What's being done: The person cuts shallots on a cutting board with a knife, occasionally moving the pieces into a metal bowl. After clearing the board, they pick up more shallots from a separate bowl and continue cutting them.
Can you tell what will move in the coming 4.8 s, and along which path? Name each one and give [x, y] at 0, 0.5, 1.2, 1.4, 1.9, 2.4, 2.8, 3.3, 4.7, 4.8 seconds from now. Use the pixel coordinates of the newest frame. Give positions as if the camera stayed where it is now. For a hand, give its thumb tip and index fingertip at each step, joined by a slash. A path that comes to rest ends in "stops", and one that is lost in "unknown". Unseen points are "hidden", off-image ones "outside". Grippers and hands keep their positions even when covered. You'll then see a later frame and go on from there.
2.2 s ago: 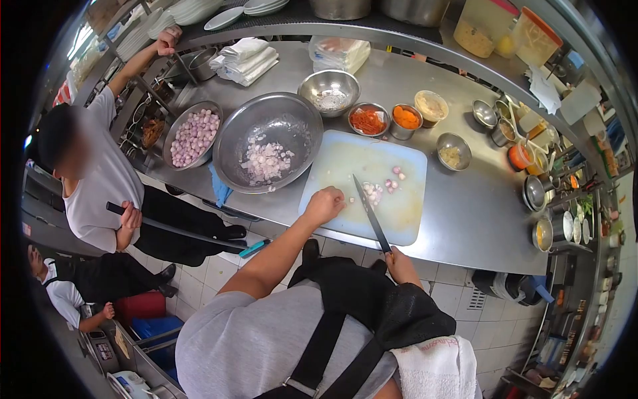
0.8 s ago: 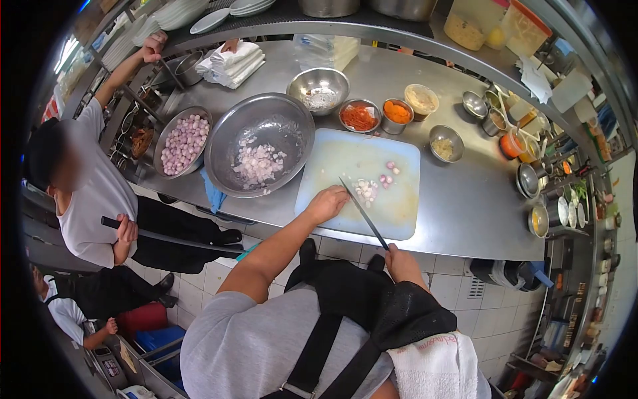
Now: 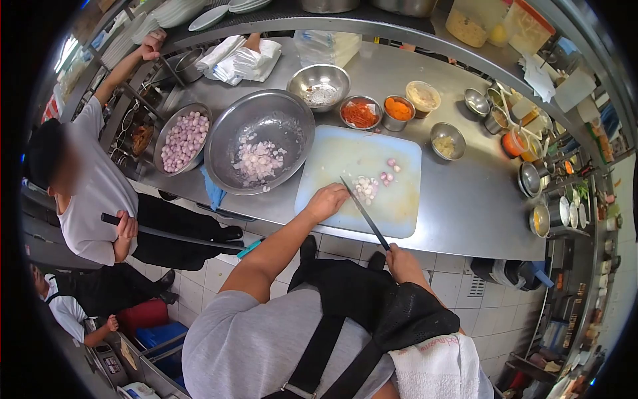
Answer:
long kitchen knife: [367, 216] [367, 216] [374, 206] [408, 201] [405, 207] [363, 214] [365, 216] [364, 216] [358, 211] [357, 210]
peeled purple shallot: [391, 163] [391, 163] [391, 163] [391, 163] [374, 159] [337, 197] [340, 194] [377, 171] [339, 197] [339, 196]
left hand: [345, 196]/[346, 194] [345, 195]/[347, 194] [348, 192]/[350, 190] [378, 170]/[383, 164] [374, 164]/[379, 153] [337, 199]/[337, 189] [341, 186]/[339, 174] outside [338, 197]/[340, 194] [338, 197]/[340, 193]
right hand: [387, 251]/[389, 247] [387, 251]/[391, 248] [391, 244]/[393, 243] [411, 244]/[411, 246] [408, 250]/[407, 252] [381, 249]/[384, 247] [381, 247]/[385, 248] [383, 248]/[385, 250] [379, 245]/[382, 242] [379, 243]/[382, 241]

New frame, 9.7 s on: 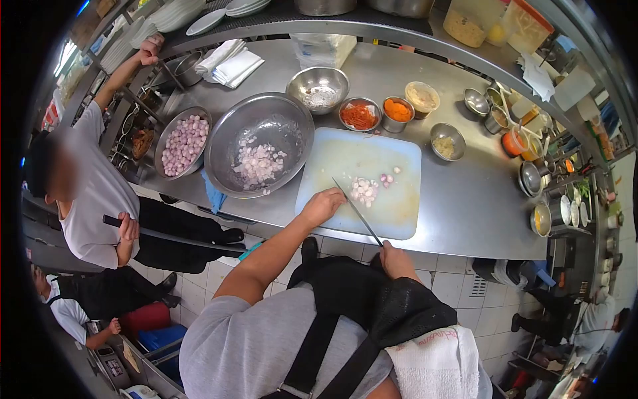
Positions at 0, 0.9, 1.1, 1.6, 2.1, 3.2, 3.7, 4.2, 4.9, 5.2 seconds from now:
long kitchen knife: [360, 215] [360, 216] [359, 215] [361, 217] [362, 217] [379, 202] [416, 209] [372, 218] [368, 212] [363, 220]
peeled purple shallot: [384, 178] [384, 178] [384, 178] [384, 178] [384, 178] [384, 178] [386, 179] [321, 196] [342, 203] [345, 202]
left hand: [342, 201]/[344, 199] [339, 199]/[342, 198] [339, 199]/[343, 199] [338, 199]/[341, 198] [338, 199]/[341, 198] [335, 207]/[338, 201] [384, 179]/[388, 175] [325, 198]/[319, 191] [342, 206]/[341, 198] [342, 205]/[343, 203]
right hand: [381, 249]/[385, 245] [384, 248]/[389, 246] [382, 247]/[387, 245] [384, 248]/[389, 245] [386, 249]/[390, 247] [403, 242]/[406, 237] [434, 252]/[437, 242] [394, 247]/[396, 240] [384, 245]/[388, 244] [384, 252]/[387, 249]

